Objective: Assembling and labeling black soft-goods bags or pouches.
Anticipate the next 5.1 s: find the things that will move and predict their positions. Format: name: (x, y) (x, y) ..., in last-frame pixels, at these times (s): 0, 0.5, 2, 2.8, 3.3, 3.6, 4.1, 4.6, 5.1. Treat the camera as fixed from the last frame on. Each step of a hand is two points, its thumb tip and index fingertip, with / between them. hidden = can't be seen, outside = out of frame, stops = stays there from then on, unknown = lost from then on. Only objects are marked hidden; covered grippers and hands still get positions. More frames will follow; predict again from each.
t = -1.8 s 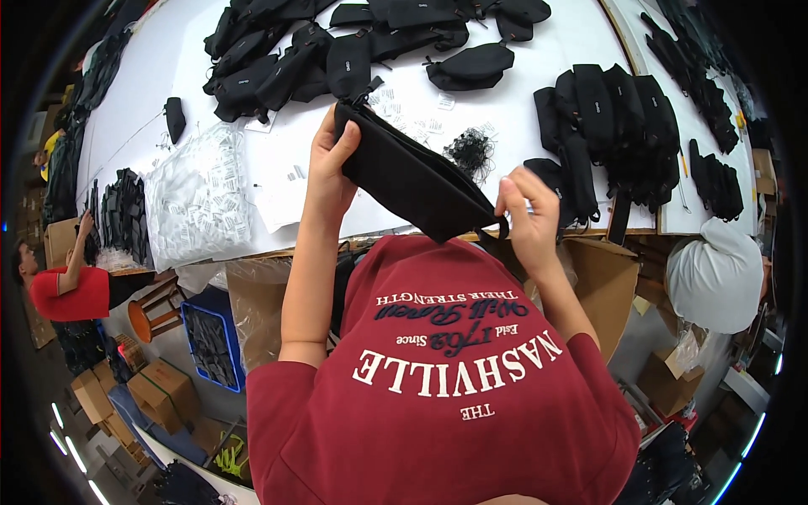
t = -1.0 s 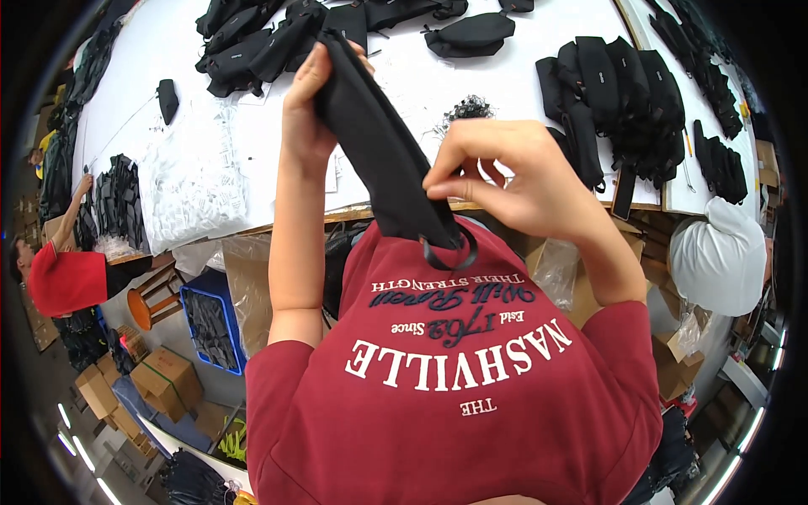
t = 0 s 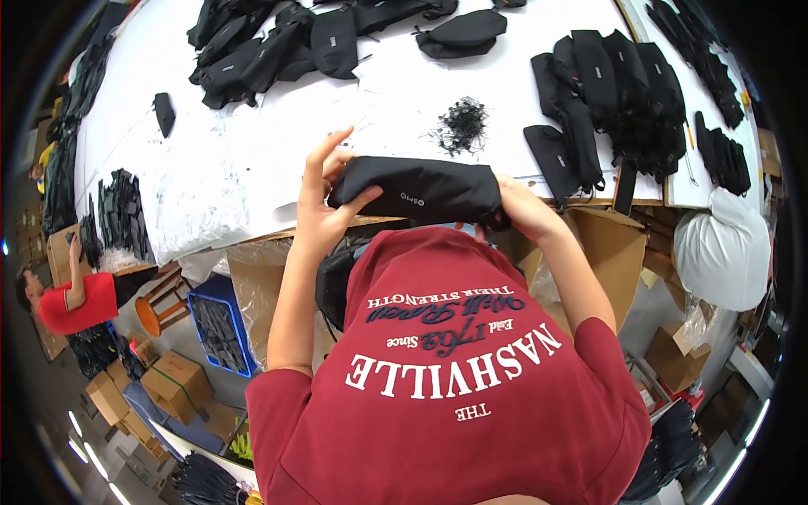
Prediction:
black zip pouch: (419, 192) (491, 196) outside (595, 20) stops
bunch of black pouches: hidden hidden outside outside (450, 12) stops
black and white hang tag cards: hidden hidden hidden hidden hidden (283, 178) (282, 187) (313, 162) (342, 163)
thin black tag string: hidden hidden hidden hidden hidden hidden hidden (365, 123) (366, 147)
left hand: (379, 195)/(351, 137) (442, 165)/(452, 163) (588, 2)/outside outside (414, 4)/outside (275, 135)/(256, 132) (286, 186)/(258, 186) (289, 152)/(289, 150) (365, 163)/(347, 138)
right hand: (478, 173)/(459, 183) (535, 202)/(538, 187) (588, 8)/(599, 11) outside (497, 38)/(501, 29) (445, 153)/(447, 148) (404, 157)/(408, 152) (365, 127)/(368, 125) (374, 155)/(380, 153)

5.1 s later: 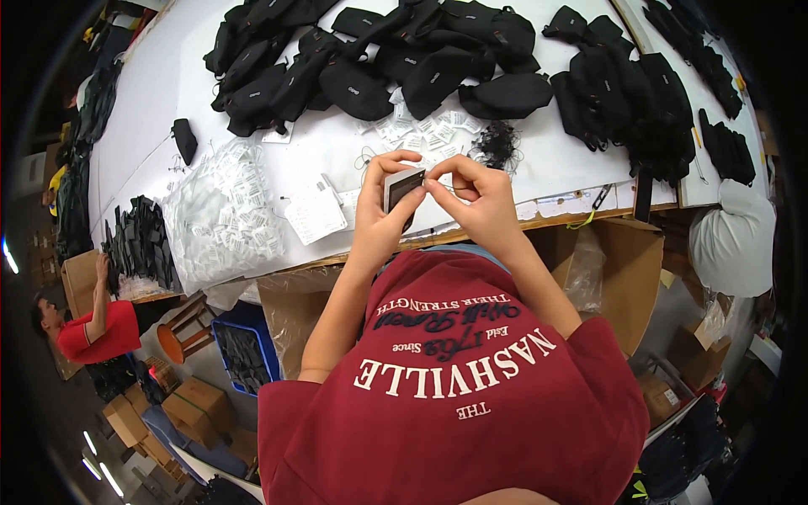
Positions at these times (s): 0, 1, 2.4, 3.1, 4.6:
black zip pouch: hidden hidden (558, 158) (565, 185) (524, 223)
black and white hang tag cards: (404, 192) (492, 140) (557, 164) (578, 201) (595, 214)
thin black tag string: (425, 177) (492, 124) (565, 139) (574, 176) (604, 183)
left hand: (426, 192)/(407, 167) (438, 83)/(432, 83) (547, 146)/(540, 139) (557, 191)/(562, 177) (528, 201)/(542, 193)
right hand: (434, 185)/(439, 182) (495, 127)/(493, 133) (586, 141)/(583, 136) (589, 171)/(585, 186) (613, 166)/(613, 185)

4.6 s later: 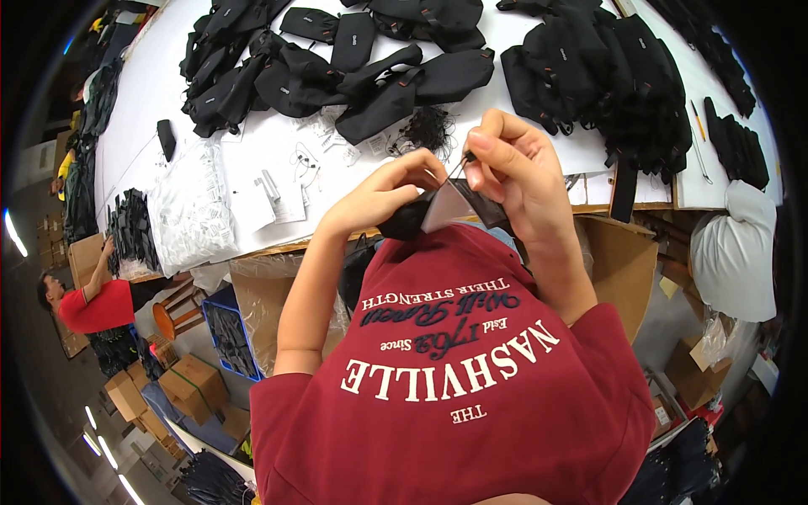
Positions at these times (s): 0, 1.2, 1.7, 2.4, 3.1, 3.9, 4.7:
black zip pouch: (410, 217) (410, 224) (418, 258) (416, 266) (398, 239) (431, 243) (440, 216)
black and white hang tag cards: (454, 206) hidden hidden hidden (573, 162) (503, 115) hidden
thin black tag string: (463, 162) hidden hidden hidden (519, 170) (512, 173) hidden
left hand: (415, 193)/(438, 183) (408, 256)/(417, 239) (405, 276)/(411, 261) (407, 289)/(404, 284) (370, 247)/(363, 239) (407, 245)/(400, 232) (421, 231)/(428, 215)
right hand: (475, 137)/(484, 164) (457, 235)/(463, 223) (452, 270)/(466, 262) (454, 282)/(452, 269) (581, 166)/(578, 160) (520, 109)/(503, 133) (451, 230)/(469, 219)

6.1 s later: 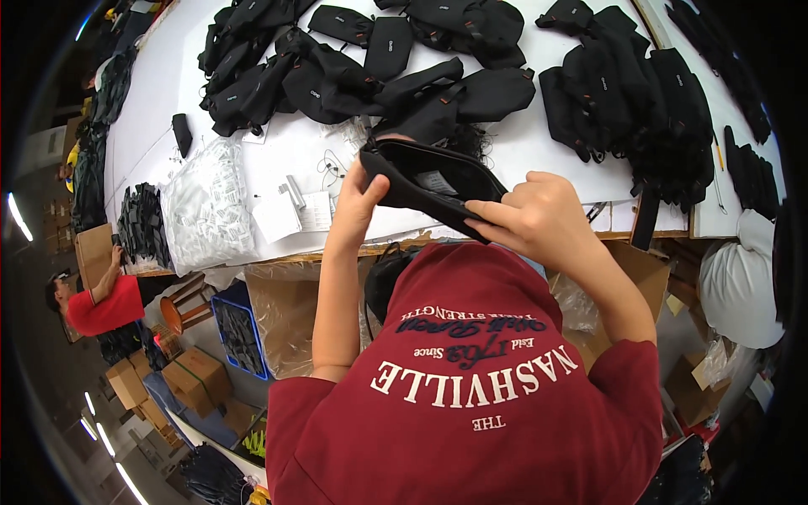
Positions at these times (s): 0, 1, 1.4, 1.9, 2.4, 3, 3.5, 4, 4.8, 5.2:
black zip pouch: (432, 186) (450, 220) (409, 195) (452, 223) (482, 227) (545, 181) stops
black and white hang tag cards: hidden hidden hidden hidden hidden hidden (270, 212) (274, 212) (285, 217) (316, 182)
thin black tag string: hidden hidden hidden hidden hidden hidden hidden hidden (450, 164) (437, 143)
left hand: (391, 175)/(384, 146) (390, 117)/(420, 137) (332, 106)/(369, 106) (423, 232)/(411, 181) (429, 219)/(436, 197) (422, 174)/(410, 168) (409, 160)/(406, 157) (281, 213)/(257, 220) (279, 230)/(269, 234) (335, 192)/(324, 170)
right hand: (481, 222)/(489, 213) (484, 217)/(490, 208) (486, 260)/(490, 241) (515, 204)/(494, 203) (528, 228)/(531, 209) (539, 213)/(539, 202) (501, 211)/(494, 202) (431, 156)/(432, 156) (439, 164)/(445, 162) (436, 136)/(439, 135)

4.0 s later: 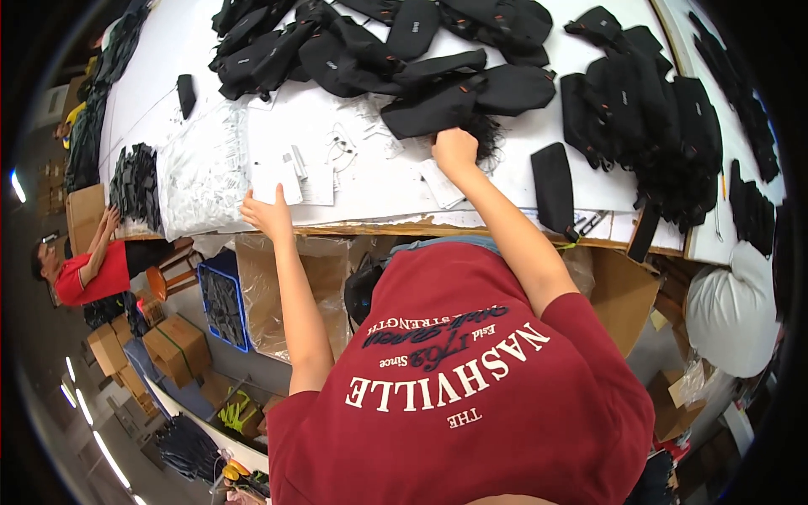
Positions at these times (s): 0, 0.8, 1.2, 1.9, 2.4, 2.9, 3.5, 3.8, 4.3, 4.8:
black zip pouch: hidden (363, 72) (363, 72) (363, 72) (363, 72) (377, 48) (364, 92) (339, 86) stops
black and white hang tag cards: (274, 182) (284, 189) (326, 153) (340, 185) (392, 140) (441, 133) (384, 134) (353, 136) (347, 125) (355, 136)
thin black tag string: hidden (460, 151) (457, 129) (375, 164) (403, 160) (436, 120) (373, 146) (346, 131) (357, 135) (355, 129)
left hand: (281, 184)/(254, 189) (277, 201)/(266, 204) (344, 166)/(335, 143) (346, 178)/(355, 176) (394, 119)/(397, 120) (400, 83)/(394, 77) (365, 150)/(368, 144) (325, 128)/(326, 126) (344, 141)/(343, 138) (350, 141)/(348, 140)
right hand: (440, 141)/(441, 141) (449, 150)/(455, 149) (458, 121)/(461, 120) (376, 172)/(382, 168) (400, 161)/(403, 166) (436, 118)/(440, 124) (378, 152)/(381, 148) (377, 136)/(383, 129) (369, 122)/(376, 127) (362, 119)/(374, 133)

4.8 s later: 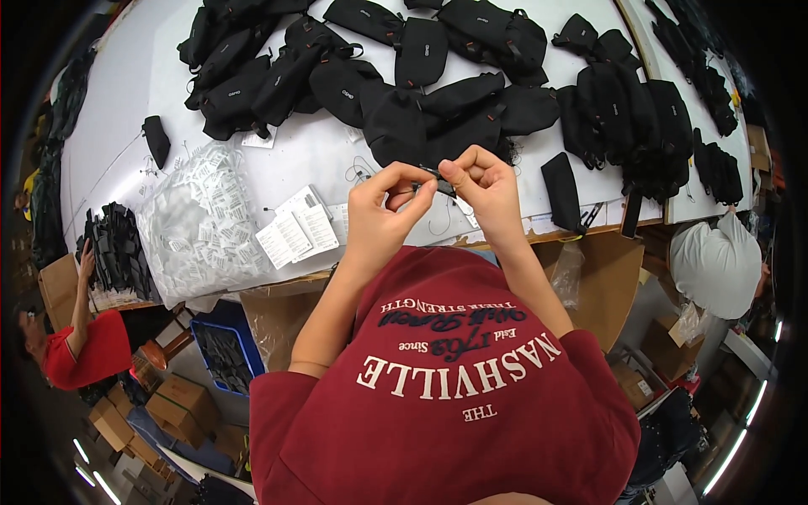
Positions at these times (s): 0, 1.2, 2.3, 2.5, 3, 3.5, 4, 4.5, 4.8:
black zip pouch: (394, 126) (400, 135) (441, 258) (442, 271) (414, 270) (401, 270) (415, 278) (425, 285) (420, 258)
black and white hang tag cards: (444, 184) (457, 183) hidden hidden (535, 317) (552, 222) (498, 175) (483, 173) (505, 158)
thin black tag string: (433, 174) (442, 205) hidden hidden hidden (496, 228) (470, 225) (468, 223) (484, 200)
left hand: (431, 187)/(427, 186) (435, 214)/(433, 210) (419, 288)/(434, 279) (419, 298)/(431, 290) (395, 292)/(393, 286) (397, 294)/(404, 269) (416, 294)/(425, 273) (432, 304)/(438, 283) (412, 288)/(401, 276)
right hand: (442, 165)/(452, 178) (456, 140)/(422, 163) (437, 253)/(435, 241) (433, 264)/(430, 252) (508, 303)/(485, 273) (576, 221)/(556, 226) (552, 170)/(525, 161) (478, 151)/(466, 168) (526, 133)/(513, 140)

